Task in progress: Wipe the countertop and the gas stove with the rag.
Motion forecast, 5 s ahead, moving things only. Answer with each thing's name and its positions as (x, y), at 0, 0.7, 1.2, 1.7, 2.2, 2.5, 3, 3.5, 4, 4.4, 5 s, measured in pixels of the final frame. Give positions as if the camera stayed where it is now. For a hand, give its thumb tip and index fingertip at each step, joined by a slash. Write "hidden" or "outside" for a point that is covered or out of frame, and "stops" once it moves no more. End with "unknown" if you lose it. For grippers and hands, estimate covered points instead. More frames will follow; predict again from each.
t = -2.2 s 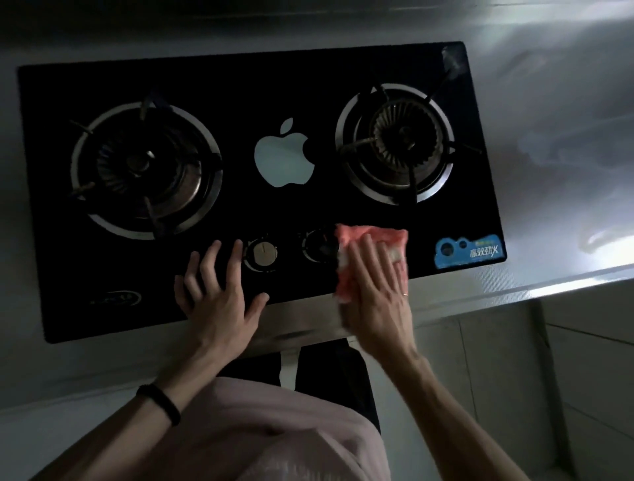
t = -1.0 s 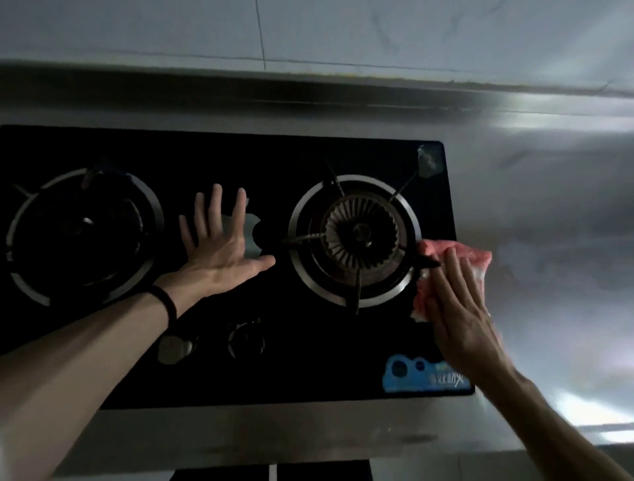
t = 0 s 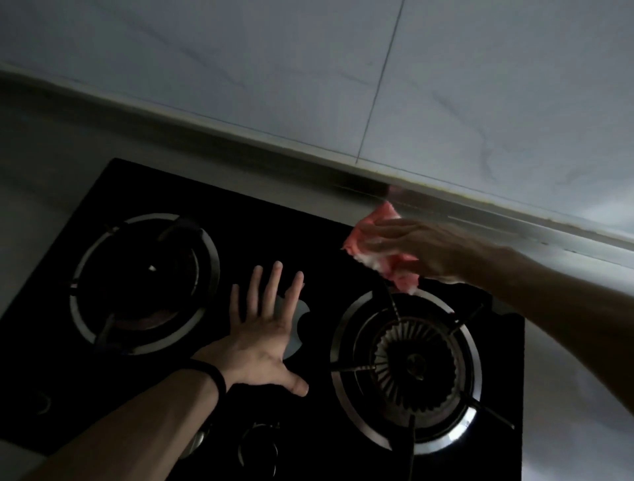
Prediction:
pink and white rag: (384, 247) (330, 213) (510, 267) (525, 387) outside outside outside outside outside outside outside
left hand: (309, 399)/(298, 273) (308, 394)/(297, 271) (311, 399)/(296, 271) (314, 405)/(302, 275) (316, 408)/(303, 276) (308, 392)/(300, 281) outside outside outside outside (539, 442)/(526, 379)
right hand: (395, 273)/(358, 237) (317, 227)/(304, 197) (512, 283)/(487, 247) (528, 417)/(503, 360) outside outside outside outside outside outside outside

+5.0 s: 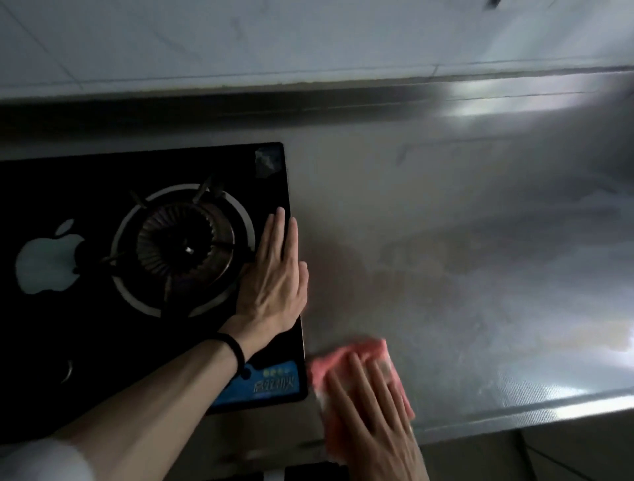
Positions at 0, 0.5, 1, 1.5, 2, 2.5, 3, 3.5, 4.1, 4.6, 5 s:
pink and white rag: (361, 394) (357, 271) (326, 149) (374, 331) (366, 144) (412, 327) (390, 161) (373, 403) (522, 367) (468, 370) (482, 295)
left hand: (300, 259)/(288, 218) (307, 264)/(288, 222) (314, 266)/(286, 223) (311, 270)/(287, 220) (308, 267)/(286, 219) (307, 268)/(287, 218) (308, 265)/(285, 218) (308, 267)/(287, 216) (308, 266)/(287, 216) (339, 252)/(318, 205) (374, 245)/(364, 202)
right hand: (367, 386)/(392, 358) (335, 283)/(348, 246) (305, 157)/(318, 121) (349, 341)/(365, 296) (345, 151)/(353, 121) (390, 346)/(391, 298) (368, 168)/(380, 139) (355, 436)/(352, 378) (494, 373)/(518, 337) (443, 383)/(453, 335) (456, 302)/(464, 266)

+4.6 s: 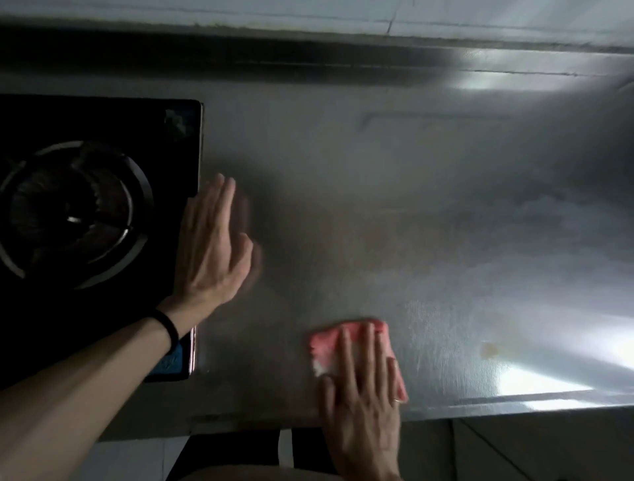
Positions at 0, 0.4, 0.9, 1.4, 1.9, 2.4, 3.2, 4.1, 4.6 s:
pink and white rag: (357, 366) (386, 296) (376, 109) (402, 290) (412, 139) (425, 327) (377, 305) (419, 349) (475, 347)
left hand: (241, 237)/(224, 182) (290, 230)/(284, 182) (293, 228)/(285, 180) (291, 229)/(285, 179) (292, 227)/(284, 178) (292, 228)/(284, 177) (290, 229)/(285, 178) (292, 226)/(285, 179) (322, 224)/(309, 174)
right hand: (330, 375)/(352, 330) (358, 300)/(379, 263) (349, 112)/(368, 79) (374, 300)/(385, 260) (386, 141)/(407, 110) (395, 333)/(413, 294) (352, 322)/(364, 278) (389, 345)/(425, 316) (447, 353)/(465, 313)

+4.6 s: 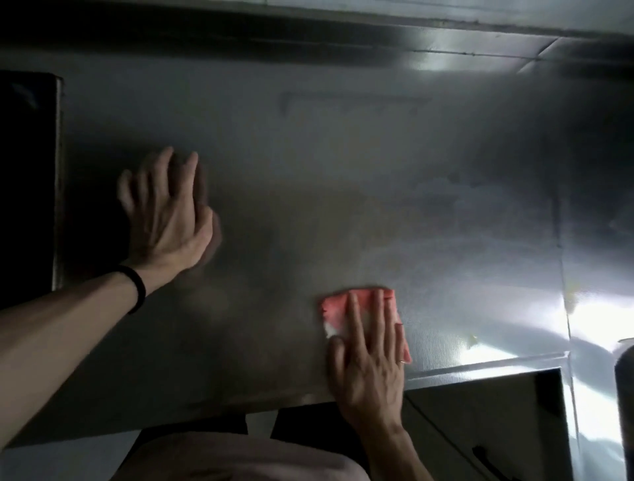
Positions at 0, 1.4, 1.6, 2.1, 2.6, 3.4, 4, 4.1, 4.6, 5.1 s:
pink and white rag: (365, 329) (396, 319) (394, 235) (396, 103) (421, 319) (359, 338) (482, 329) (416, 330) (462, 285) (448, 120)
left hand: (204, 209)/(187, 156) (293, 201)/(290, 151) (294, 201)/(291, 151) (293, 202)/(291, 151) (295, 201)/(292, 150) stops
right hand: (338, 336)/(358, 296) (378, 346)/(373, 300) (371, 255)/(372, 212) (373, 109)/(386, 74) (393, 335)/(404, 289) (334, 354)/(347, 310) (450, 321)/(490, 299) (386, 329)/(417, 297) (435, 289)/(454, 253) (423, 122)/(436, 87)

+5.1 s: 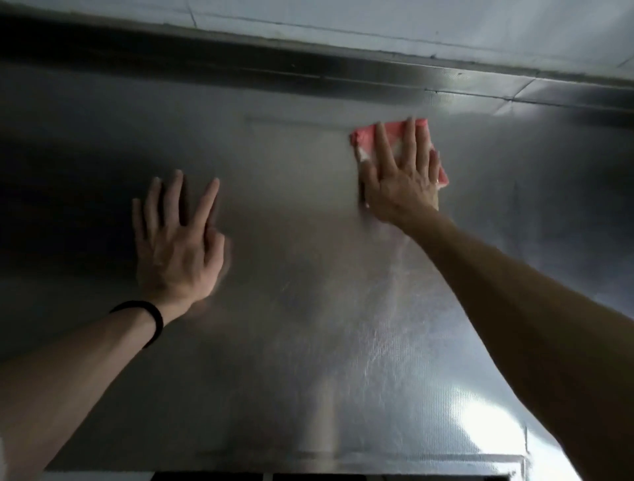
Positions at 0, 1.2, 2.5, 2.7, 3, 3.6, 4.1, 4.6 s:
pink and white rag: (397, 160) (407, 120) (464, 329) (461, 372) (492, 169) (610, 284) (375, 366) (585, 444)
left hand: (212, 231)/(208, 180) (333, 219)/(329, 167) (330, 216)/(330, 165) (330, 216)/(329, 165) (329, 216)/(328, 166) (329, 216)/(331, 165) (330, 214)/(331, 166) (418, 279)/(437, 229)
right hand: (367, 160)/(387, 123) (380, 122)/(397, 86) (431, 336)/(445, 295) (430, 372)/(442, 332) (461, 170)/(477, 136) (577, 281)/(604, 248) (339, 374)/(367, 329) (560, 431)/(596, 407)

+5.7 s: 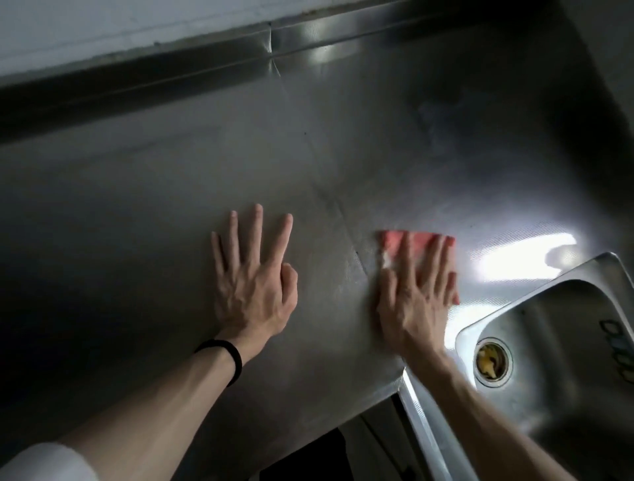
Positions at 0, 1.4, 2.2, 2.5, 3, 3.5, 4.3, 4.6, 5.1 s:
pink and white rag: (419, 269) (470, 276) (411, 269) (547, 179) (442, 223) (483, 148) (379, 92) (351, 87) (484, 104)
left hand: (284, 266)/(283, 217) (338, 210)/(328, 166) stops
right hand: (389, 269)/(413, 234) (449, 292)/(446, 254) (390, 293)/(386, 254) (527, 193)/(529, 164) (418, 238)/(419, 203) (460, 151)/(468, 121) (356, 98)/(357, 66) (328, 96)/(325, 64) (461, 105)/(465, 80)

